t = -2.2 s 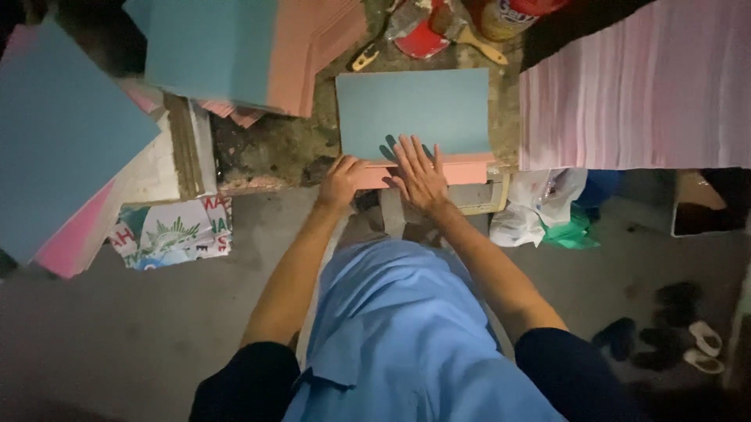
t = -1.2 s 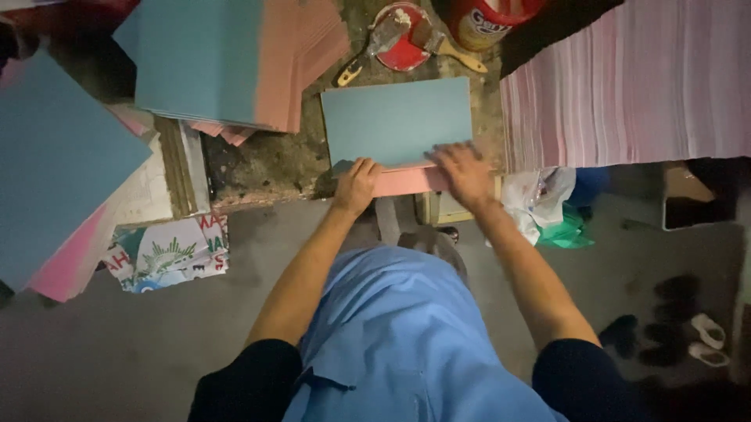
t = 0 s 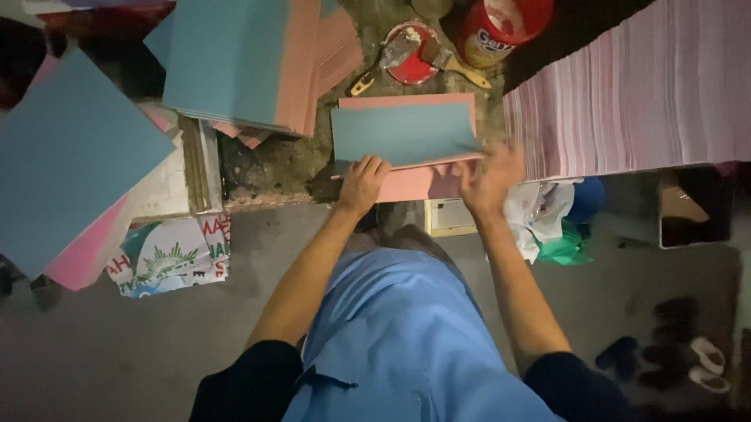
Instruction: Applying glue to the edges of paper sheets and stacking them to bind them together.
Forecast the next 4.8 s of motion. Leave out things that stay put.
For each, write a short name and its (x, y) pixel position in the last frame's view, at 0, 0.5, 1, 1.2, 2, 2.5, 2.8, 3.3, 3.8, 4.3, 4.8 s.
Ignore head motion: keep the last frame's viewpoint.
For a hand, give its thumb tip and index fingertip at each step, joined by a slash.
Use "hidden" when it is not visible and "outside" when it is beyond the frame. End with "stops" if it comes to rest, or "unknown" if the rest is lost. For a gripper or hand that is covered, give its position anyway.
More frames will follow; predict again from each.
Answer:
blue paper pad with pink binding strip: (406, 138) (406, 186) (424, 178) (428, 159) (219, 30) (239, 26) (230, 13) (238, 15) (249, 23) (242, 8) (251, 25)
left hand: (384, 170)/(382, 172) (386, 219)/(375, 211) (372, 213)/(355, 191) (372, 211)/(344, 191) (228, 119)/(186, 102) (220, 131)/(182, 66) (204, 108)/(155, 38) (194, 14)/outside outside outside outside
right hand: (463, 158)/(490, 142) (465, 194)/(467, 195) (475, 183)/(474, 163) (477, 159)/(474, 145) outside (302, 15)/outside outside outside outside outside outside

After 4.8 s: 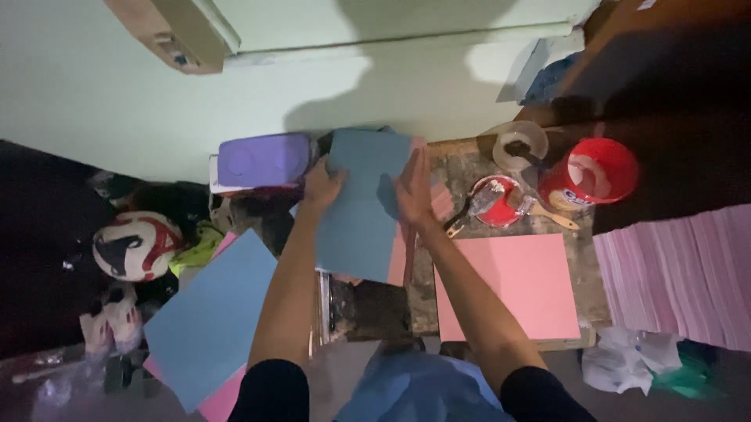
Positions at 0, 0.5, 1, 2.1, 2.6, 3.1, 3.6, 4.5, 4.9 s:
blue-covered bundle of paper sheets: (214, 316) (214, 316) (214, 316) (214, 316) (214, 316) (220, 314) (215, 313) (250, 357) (339, 348)
left hand: (344, 168)/(327, 156) (375, 181)/(357, 156) (389, 209)/(366, 183) (413, 254)/(400, 222) (413, 242)/(396, 221) (226, 391)/(172, 404) (171, 412)/(167, 408) outside outside
right hand: (392, 174)/(421, 145) (396, 170)/(424, 144) (398, 173)/(419, 144) (375, 168)/(393, 137) (373, 174)/(398, 140) (283, 314)/(274, 298) (269, 315)/(280, 280) (301, 321)/(313, 290) (445, 338)/(438, 325)

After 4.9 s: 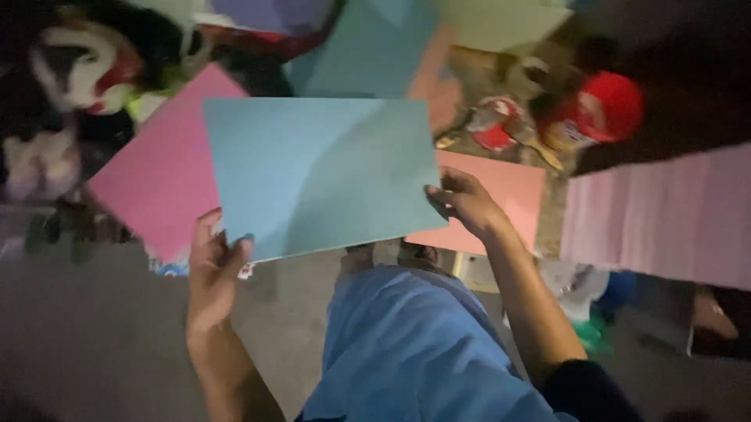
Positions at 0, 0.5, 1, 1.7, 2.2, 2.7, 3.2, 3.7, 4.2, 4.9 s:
blue-covered bundle of paper sheets: (324, 173) (490, 191) (472, 200) stops
wooden-handled glue brush: (535, 143) (535, 143) (535, 143) (535, 143) (535, 143) (535, 143) (535, 143) (525, 145) (531, 143) (520, 153)
left hand: (245, 245)/(227, 218) (431, 210)/(426, 187) (421, 226)/(409, 200) (420, 208)/(406, 193) (433, 177)/(412, 163) (411, 195)/(402, 187) (423, 203)/(452, 191) (405, 211)/(443, 193) (453, 142)/(449, 129) (467, 131)/(461, 134)
right hand: (429, 190)/(424, 181) (542, 221)/(548, 211) (524, 236)/(531, 233) (524, 231)/(534, 224) (540, 206)/(534, 206) (534, 224)/(535, 219) (483, 216)/(490, 192) (522, 180)/(540, 155) (540, 145)/(535, 138) (530, 157)/(529, 166)

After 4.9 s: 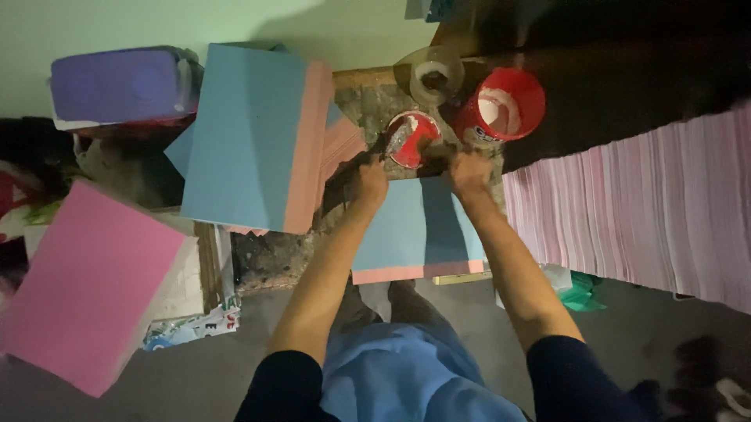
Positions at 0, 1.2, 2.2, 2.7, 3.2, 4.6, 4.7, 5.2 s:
wooden-handled glue brush: (451, 155) (436, 161) (436, 133) (436, 132) (434, 135) (438, 155) (436, 160) (449, 155)
putty knife with yellow and black handle: (388, 150) (390, 150) (392, 155) (388, 157) (388, 158) (396, 145) (400, 142) (400, 131)
left hand: (383, 163)/(378, 166) (385, 170)/(381, 168) (390, 178)/(379, 166) (385, 174)/(379, 169) (383, 182)/(377, 175) (386, 158)/(385, 166) (394, 152)/(391, 161) (389, 128)/(385, 135)
right hand: (458, 162)/(460, 171) (442, 166)/(444, 171) (437, 150)/(444, 153) (435, 138)/(435, 136) (443, 146)/(444, 154) (455, 153)/(457, 163) (444, 163)/(444, 173) (460, 155)/(462, 167)

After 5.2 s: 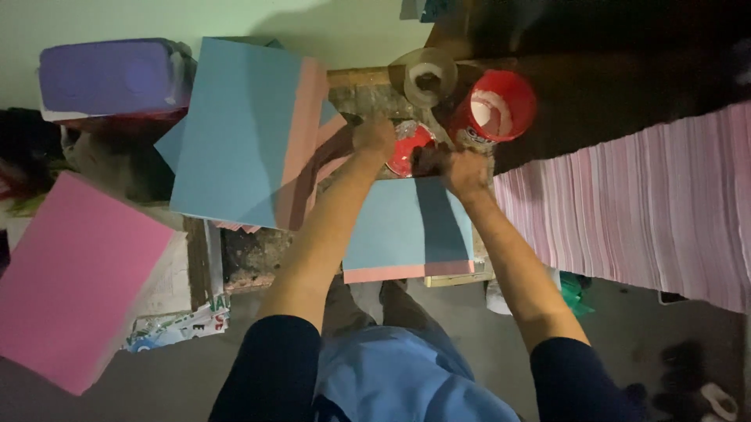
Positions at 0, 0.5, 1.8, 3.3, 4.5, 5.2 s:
wooden-handled glue brush: (444, 158) (440, 155) (439, 153) (436, 165) (426, 161) (432, 157)
putty knife with yellow and black handle: (395, 134) (399, 134) (394, 135) (392, 142) (390, 134) (382, 141)
left hand: (385, 131)/(381, 137) (389, 138)/(388, 147) (385, 143)/(383, 152) (387, 144)/(384, 157) (386, 136)/(383, 144) (375, 149)/(372, 160)
right hand: (455, 159)/(457, 170) (448, 163)/(447, 171) (443, 163)/(443, 171) (442, 176)/(450, 179) (433, 164)/(434, 172) (439, 165)/(441, 173)

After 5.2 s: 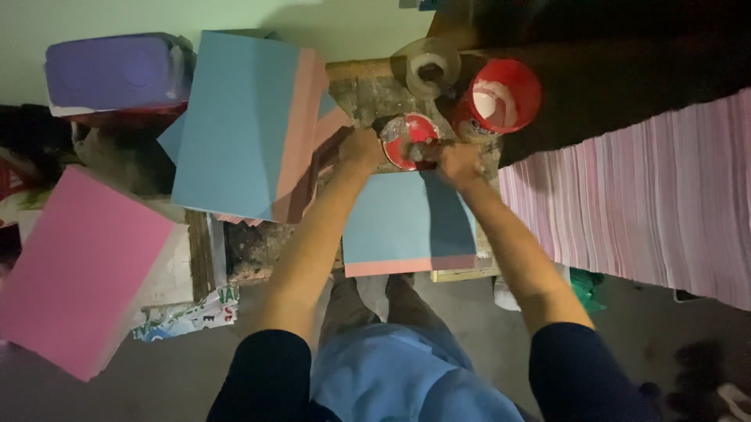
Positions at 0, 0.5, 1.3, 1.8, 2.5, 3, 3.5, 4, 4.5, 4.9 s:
wooden-handled glue brush: (435, 152) (440, 148) (436, 141) (436, 134) (432, 136) (430, 149) (428, 155) (436, 146) (435, 160) (436, 156)
left hand: (377, 144)/(374, 155) (378, 146)/(373, 157) (378, 153)/(375, 161) (379, 161)/(375, 171) (382, 161)/(375, 171) (375, 151)/(369, 162) (388, 146)/(381, 155) (381, 143)/(379, 155) (380, 146)/(377, 155) (380, 150)/(373, 162)
right hand: (442, 160)/(444, 168) (439, 159)/(441, 169) (439, 150)/(443, 155) (435, 139)/(441, 145) (436, 141)/(438, 148) (438, 161)/(441, 171) (433, 157)/(436, 162) (439, 152)/(442, 160) (437, 169)/(445, 170) (438, 165)/(441, 161)

